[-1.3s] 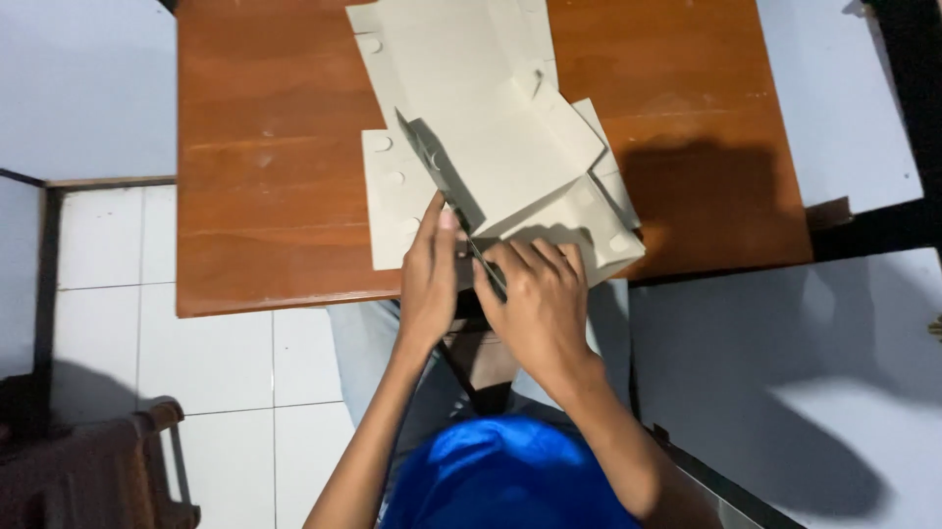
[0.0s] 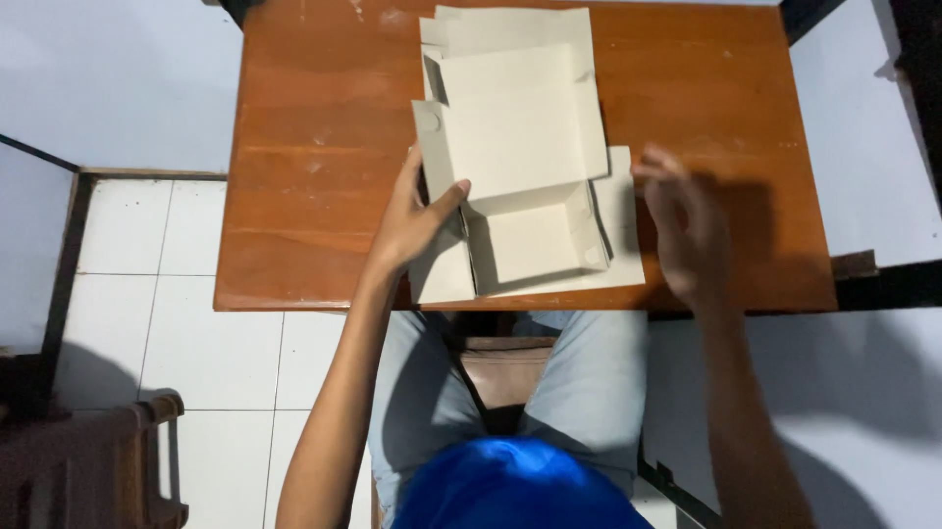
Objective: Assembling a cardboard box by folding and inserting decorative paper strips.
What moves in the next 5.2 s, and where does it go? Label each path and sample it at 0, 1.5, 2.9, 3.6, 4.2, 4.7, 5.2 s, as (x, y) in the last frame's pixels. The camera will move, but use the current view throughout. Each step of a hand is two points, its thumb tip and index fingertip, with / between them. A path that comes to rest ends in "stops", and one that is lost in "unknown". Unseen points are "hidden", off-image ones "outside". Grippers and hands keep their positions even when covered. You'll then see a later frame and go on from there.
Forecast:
green and cream printed cardboard box: (518, 184) (548, 213) (538, 208) (542, 204) (598, 213) (602, 216) (602, 203)
left hand: (471, 182)/(437, 127) (641, 173)/(631, 145) (630, 163)/(616, 167) (625, 178)/(639, 164) (526, 261)/(508, 245) (534, 249)/(518, 220) (532, 223)/(526, 208)
right hand: (654, 181)/(647, 150) (611, 204)/(673, 92) (644, 162)/(641, 155) (636, 204)/(646, 152) (684, 162)/(691, 156) (685, 160)/(689, 163) (579, 229)/(584, 213)

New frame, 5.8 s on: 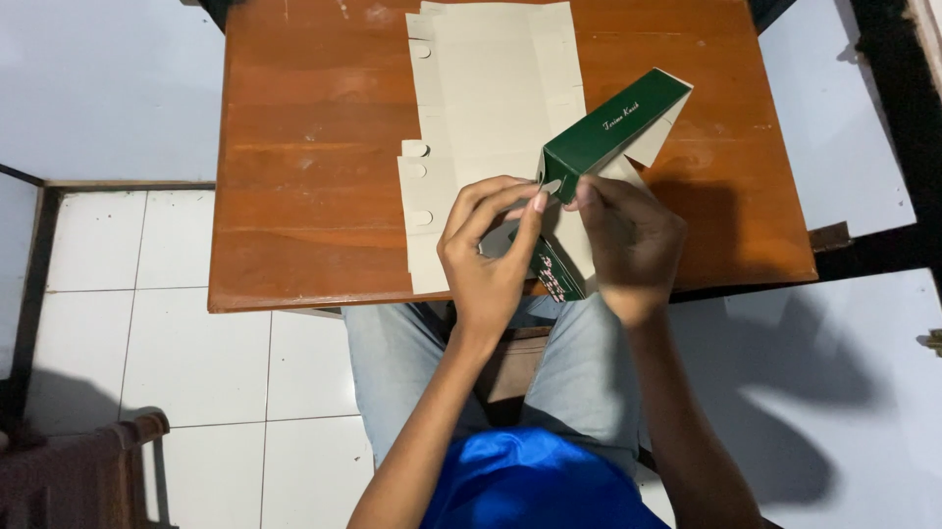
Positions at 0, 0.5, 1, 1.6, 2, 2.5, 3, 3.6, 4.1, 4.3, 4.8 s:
green and cream printed cardboard box: (601, 169) (598, 167) (595, 175) (605, 172) (621, 185) (560, 166) (557, 195) (551, 192) (543, 190) (549, 189) (544, 179)
left hand: (543, 196)/(541, 186) (538, 198)/(535, 185) (539, 202)/(533, 190) (521, 218)/(525, 187) (602, 224)/(604, 151) (474, 135)/(465, 101) (502, 212)/(476, 223) (488, 207)/(457, 225) (483, 245)/(456, 253) (511, 195)/(467, 233) (491, 90)/(465, 73)
right hand: (582, 186)/(574, 186) (572, 193)/(572, 184) (554, 197)/(560, 195) (548, 207)/(574, 198) (607, 225)/(608, 221) (630, 180)/(657, 142) (601, 204)/(637, 241) (586, 230)/(634, 267) (593, 253)/(625, 274) (612, 211)/(629, 256) (610, 109)/(611, 78)

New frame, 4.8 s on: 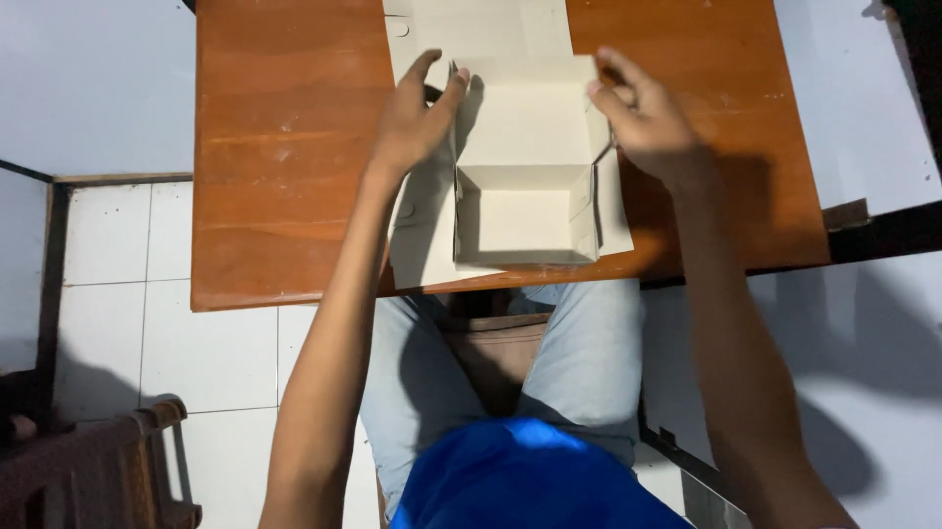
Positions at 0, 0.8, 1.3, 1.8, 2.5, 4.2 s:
green and cream printed cardboard box: (527, 165) (535, 197) (524, 198) (525, 207) (512, 106) hidden
left hand: (462, 70)/(441, 52) (457, 208)/(483, 192) (463, 268)/(476, 224) (478, 263)/(454, 204) (471, 152)/(420, 94) outside
right hand: (595, 86)/(598, 51) (603, 219)/(602, 183) (582, 253)/(586, 213) (572, 269)/(594, 213) (620, 204)/(628, 156) (633, 210)/(634, 192)

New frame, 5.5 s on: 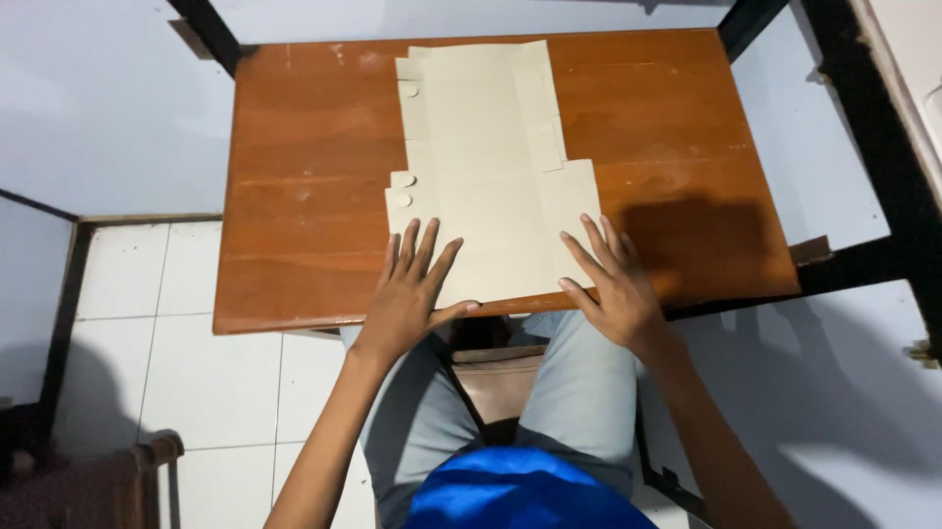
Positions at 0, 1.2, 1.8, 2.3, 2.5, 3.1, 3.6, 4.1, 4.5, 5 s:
flat cream and green cardboard box blank: (493, 176) (772, 21) (489, 163) (490, 161) (493, 166) (495, 164) (493, 164) (496, 173) stops
left hand: (479, 309)/(461, 239) (427, 71)/(440, 59) (454, 273)/(462, 247) (496, 289)/(481, 226) (481, 288)/(474, 241) (472, 230)/(448, 225) (461, 193)/(464, 153) (486, 216)/(463, 152) (490, 220)/(465, 152) (467, 193)/(459, 149)
right hand: (559, 283)/(560, 236) (748, 1)/(749, 18) (568, 275)/(570, 234) (537, 276)/(541, 213) (537, 292)/(536, 230) (557, 223)/(566, 215) (494, 244)/(485, 202) (491, 270)/(479, 233) (538, 263)/(524, 229) (577, 260)/(567, 223)

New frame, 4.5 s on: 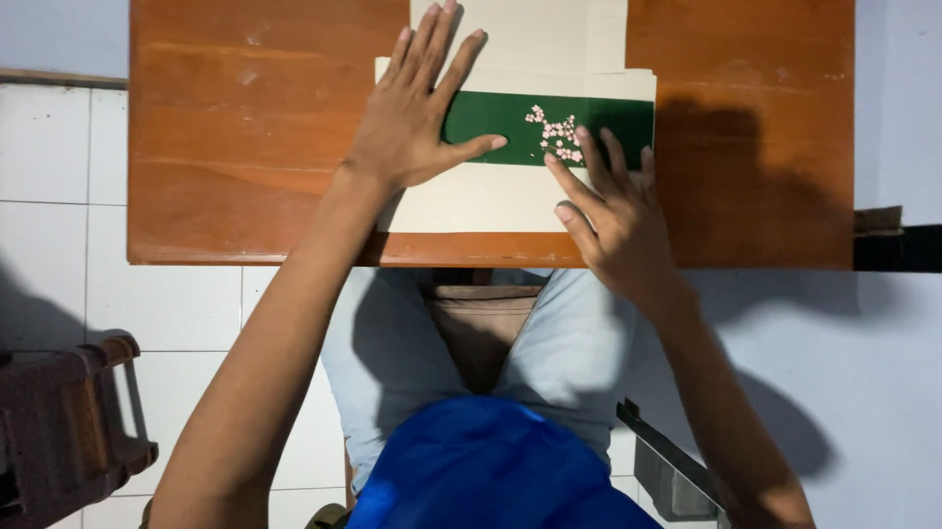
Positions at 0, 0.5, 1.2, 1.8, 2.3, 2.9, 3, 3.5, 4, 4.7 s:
left hand: (505, 140)/(483, 33) (479, 97)/(475, 27) (385, 184)/(402, 181) (495, 223)/(527, 178) (507, 227)/(538, 194) (505, 223)/(534, 195) (502, 223)/(533, 196) (506, 222)/(529, 181) (511, 220)/(532, 172) (540, 149)/(554, 98)
right hand: (561, 207)/(549, 159) (613, 211)/(606, 157) (683, 203)/(652, 205) (545, 260)/(575, 202) (520, 234)/(569, 174) (525, 282)/(570, 218) (527, 283)/(569, 219) (646, 188)/(684, 146) (547, 184)/(573, 116) (547, 184)/(541, 139)

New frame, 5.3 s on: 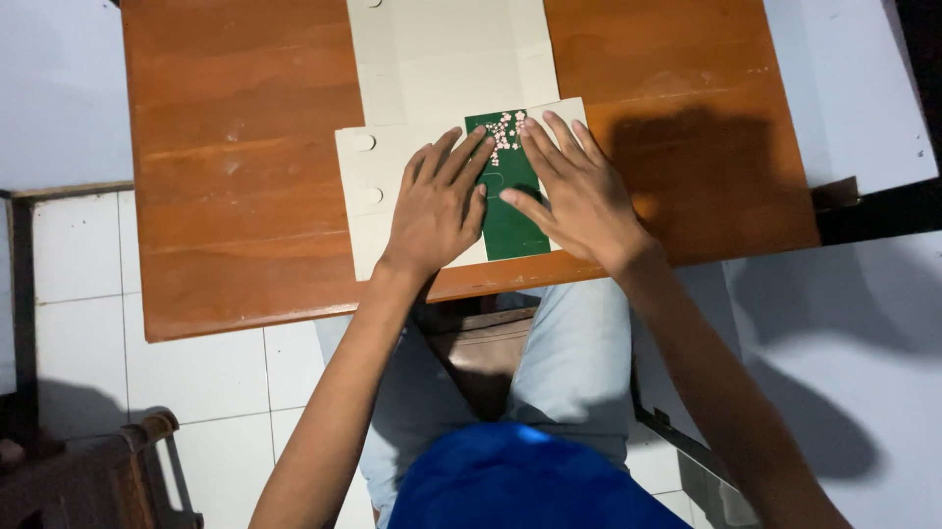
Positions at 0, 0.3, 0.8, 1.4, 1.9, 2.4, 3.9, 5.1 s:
left hand: (481, 186)/(492, 141) (482, 189)/(495, 143) (484, 188)/(494, 145) (483, 191)/(489, 141) (479, 105)/(502, 72) (480, 107)/(496, 66) (447, 43)/outside (490, 24)/outside
right hand: (502, 193)/(521, 133) (510, 238)/(524, 160) (547, 158)/(554, 120) (483, 143)/(492, 111) (503, 134)/(500, 102) (507, 102)/(511, 48) (487, 42)/(486, 18) (534, 43)/(498, 4)

